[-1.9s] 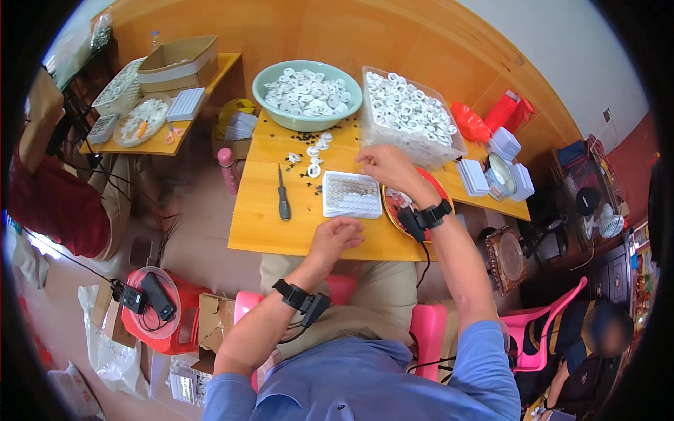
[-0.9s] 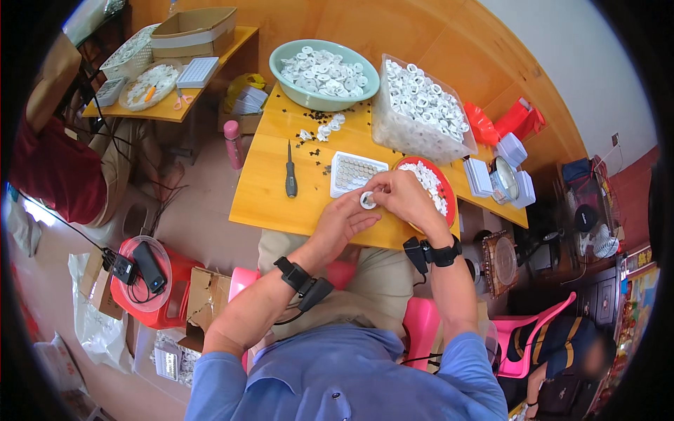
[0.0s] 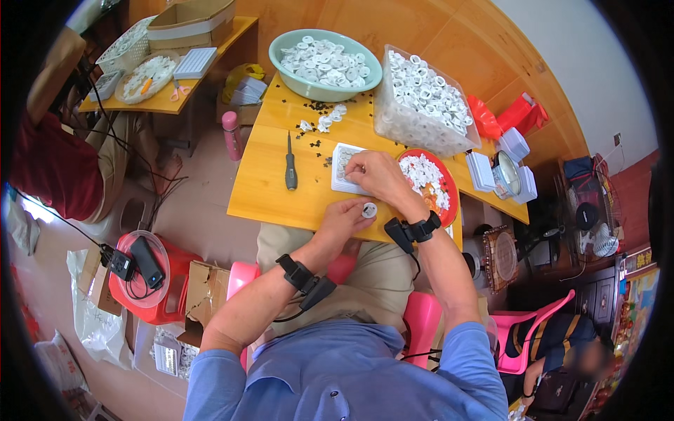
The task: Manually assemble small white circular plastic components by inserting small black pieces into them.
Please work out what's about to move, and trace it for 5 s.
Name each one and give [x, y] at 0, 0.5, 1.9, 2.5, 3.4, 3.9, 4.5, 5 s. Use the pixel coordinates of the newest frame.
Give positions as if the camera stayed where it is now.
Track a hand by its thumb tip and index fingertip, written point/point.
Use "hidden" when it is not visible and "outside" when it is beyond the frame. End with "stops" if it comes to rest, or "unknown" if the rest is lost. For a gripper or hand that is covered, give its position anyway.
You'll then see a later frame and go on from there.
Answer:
left hand: [364, 204]/[371, 204] [359, 198]/[370, 197] [358, 198]/[367, 193] [359, 199]/[366, 194] [356, 196]/[365, 192] [356, 200]/[365, 195] [355, 204]/[365, 201] [360, 213]/[364, 210]
right hand: [354, 175]/[351, 171] [377, 184]/[376, 180] [364, 183]/[360, 179] [349, 175]/[345, 173] [373, 202]/[375, 200] [371, 206]/[370, 202] [367, 210]/[369, 205] [421, 195]/[419, 192]

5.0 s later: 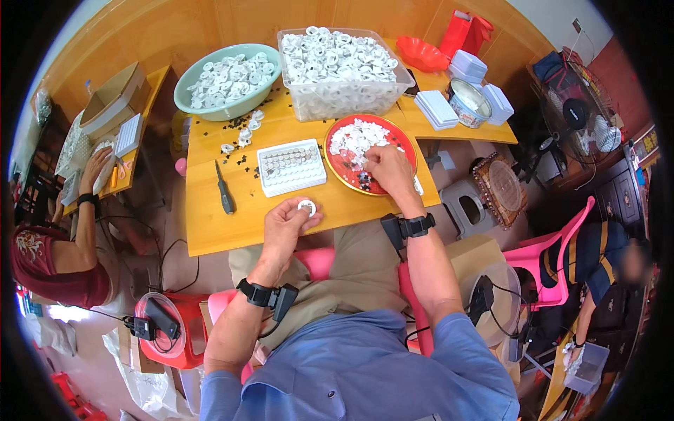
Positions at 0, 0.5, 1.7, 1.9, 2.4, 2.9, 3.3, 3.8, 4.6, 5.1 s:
small white plastic cover: [364, 158] [363, 154] [315, 199] [314, 198] [308, 199] [307, 200] [306, 199] hidden hidden hidden
left hand: [307, 208]/[312, 202] [295, 201]/[305, 195] [302, 201]/[314, 193] [302, 201]/[313, 193] [299, 202]/[312, 194] [299, 202]/[312, 194] [305, 201]/[308, 192] [303, 205]/[305, 199] [305, 203]/[305, 192] [302, 201]/[305, 185]
right hand: [372, 161]/[370, 158] [366, 154]/[361, 152] [319, 201]/[316, 194] [319, 198]/[316, 194] [319, 200]/[315, 196] [317, 201]/[314, 197] [315, 201]/[312, 194] [312, 204]/[312, 200] [314, 198]/[313, 195] [317, 194]/[317, 186]

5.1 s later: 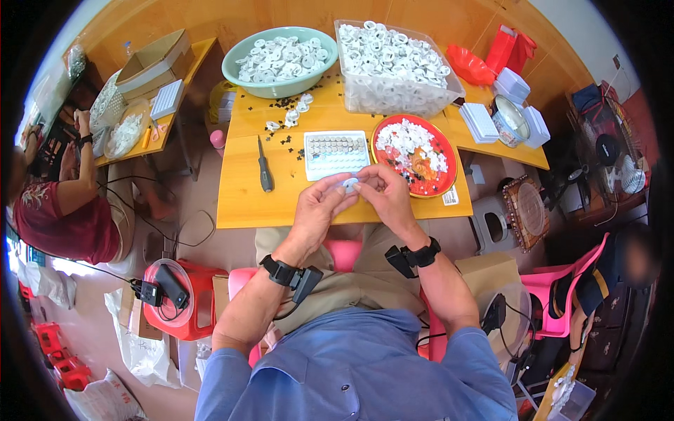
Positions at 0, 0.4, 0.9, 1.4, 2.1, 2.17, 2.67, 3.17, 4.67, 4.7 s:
white round plastic housing: [351, 185] [339, 181] [348, 180] [303, 78] hidden hidden hidden hidden hidden hidden
white round plastic housing: [291, 123] [291, 123] [291, 123] [291, 123] [303, 122] [305, 127] [343, 176] [338, 183] stops
left hand: [343, 189]/[348, 174] [342, 189]/[342, 173] [341, 184]/[343, 168] [334, 177]/[343, 170] [337, 175]/[345, 169] [336, 176]/[344, 170] [339, 178]/[345, 164] [340, 184]/[344, 174] [334, 181]/[347, 174] [334, 181]/[347, 174]
right hand: [359, 185]/[359, 177] [352, 194]/[356, 185] [359, 177]/[356, 167] [307, 89]/[299, 82] [316, 117]/[316, 114] [319, 123]/[320, 120] [353, 171]/[354, 172] [342, 154]/[341, 151] [349, 181]/[347, 180] [349, 181]/[347, 179]

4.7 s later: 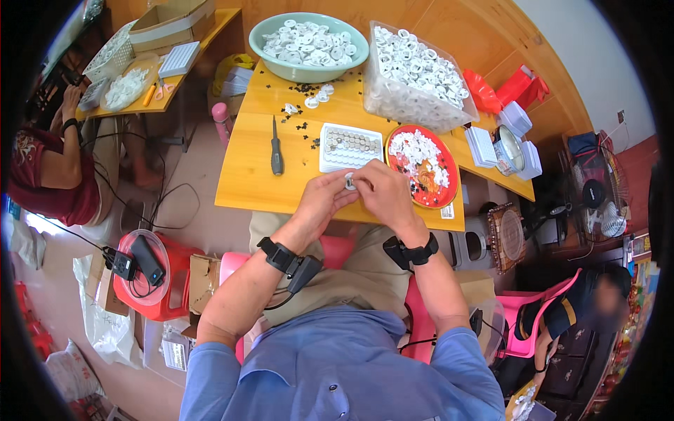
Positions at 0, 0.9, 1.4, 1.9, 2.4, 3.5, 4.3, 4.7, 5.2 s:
left hand: [344, 177]/[356, 173] [344, 179]/[355, 174] [344, 177]/[355, 173] [344, 176]/[356, 173] [344, 178]/[355, 174] [342, 181]/[354, 176] [350, 183]/[354, 181] [355, 190]/[359, 188] [351, 189]/[360, 185]
right hand: [360, 180]/[358, 178] [353, 155]/[346, 149] [363, 169]/[360, 165] [359, 182]/[359, 179] [359, 183]/[355, 180] [354, 183]/[356, 180] [396, 163]/[396, 159] [411, 173]/[411, 164] [418, 165]/[415, 161]

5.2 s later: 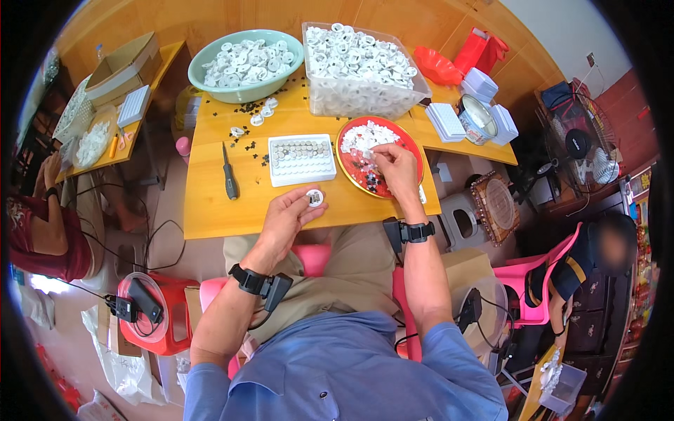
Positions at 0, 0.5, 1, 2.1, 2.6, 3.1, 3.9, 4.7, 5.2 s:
white round plastic housing: [314, 198] [313, 199] [317, 197] [315, 196] [312, 195] [311, 198] [312, 197] [310, 190] [310, 182]
small white plastic cover: [369, 155] [365, 154] [341, 172] [313, 192] [312, 193] hidden hidden hidden hidden
left hand: [308, 196]/[319, 191] [307, 196]/[317, 191] [309, 194]/[321, 189] [308, 191]/[320, 187] [311, 195]/[312, 188] [307, 196]/[308, 194] [309, 195]/[309, 194] [307, 194]/[312, 181] [302, 191]/[302, 175]
right hand: [377, 156]/[374, 153] [367, 156]/[367, 149] [345, 167]/[343, 165] [322, 194]/[319, 189] [320, 193]/[318, 187] [315, 195]/[317, 191] [315, 197]/[314, 194] [317, 191]/[316, 186] [319, 191]/[318, 184]

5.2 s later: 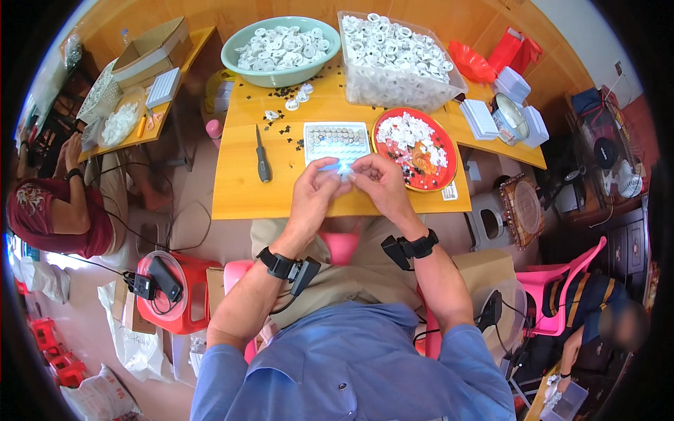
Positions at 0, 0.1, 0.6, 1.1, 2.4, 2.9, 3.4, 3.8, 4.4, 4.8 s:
white round plastic housing: [344, 168] [345, 169] [343, 174] [344, 105] hidden hidden hidden hidden hidden hidden
white round plastic housing: [272, 115] [272, 115] [272, 115] [272, 115] [328, 157] [340, 168] stops
left hand: [336, 177]/[337, 161] [338, 177]/[336, 160] [339, 176]/[344, 165] [333, 169]/[337, 163] [319, 161]/[327, 150] [327, 165]/[338, 157] [332, 169]/[343, 165] stops
right hand: [353, 177]/[353, 171] [352, 176]/[352, 170] [351, 178]/[352, 172] [360, 110]/[355, 104] [336, 168]/[327, 142] [345, 175]/[340, 155] [349, 149]/[338, 137] [346, 148]/[342, 145] [350, 168]/[349, 166] [349, 170]/[348, 169]

